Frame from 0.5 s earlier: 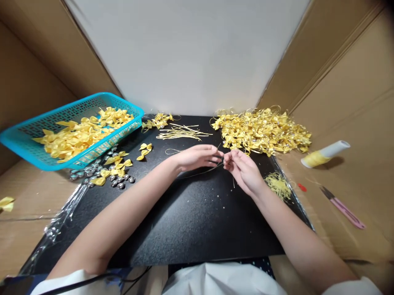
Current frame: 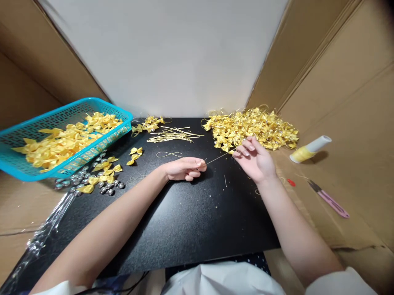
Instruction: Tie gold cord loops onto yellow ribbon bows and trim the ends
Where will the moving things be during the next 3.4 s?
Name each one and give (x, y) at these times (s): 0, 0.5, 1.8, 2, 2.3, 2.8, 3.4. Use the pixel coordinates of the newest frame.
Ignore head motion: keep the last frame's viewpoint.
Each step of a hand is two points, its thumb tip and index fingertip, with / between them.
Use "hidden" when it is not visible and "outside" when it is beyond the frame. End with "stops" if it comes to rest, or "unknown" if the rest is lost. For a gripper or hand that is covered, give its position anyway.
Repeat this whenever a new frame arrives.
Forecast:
thin gold cord: (215, 159) (210, 158) (216, 166) (217, 167) (218, 165) (212, 167) (208, 166)
left hand: (204, 165)/(196, 168) (191, 154)/(196, 153) (223, 165)/(212, 171) (224, 167)/(212, 173) (222, 166)/(209, 171) (214, 163)/(197, 165) (214, 165)/(198, 166)
right hand: (249, 134)/(252, 144) (242, 152)/(245, 156) (226, 162)/(224, 159) (220, 165)/(221, 168) (222, 163)/(223, 168) (220, 176)/(222, 177) (211, 167)/(208, 174)

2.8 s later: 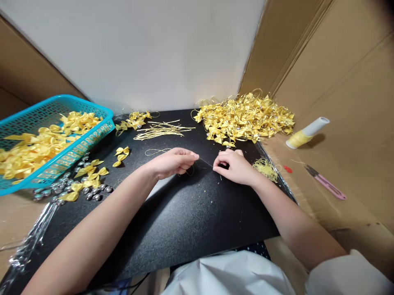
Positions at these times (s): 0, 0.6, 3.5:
thin gold cord: (204, 161) (199, 161) (214, 184)
left hand: (204, 157)/(187, 161) (205, 159)/(188, 162) (179, 182)/(181, 157)
right hand: (214, 169)/(217, 171) (203, 162)/(201, 169) (233, 156)/(249, 166)

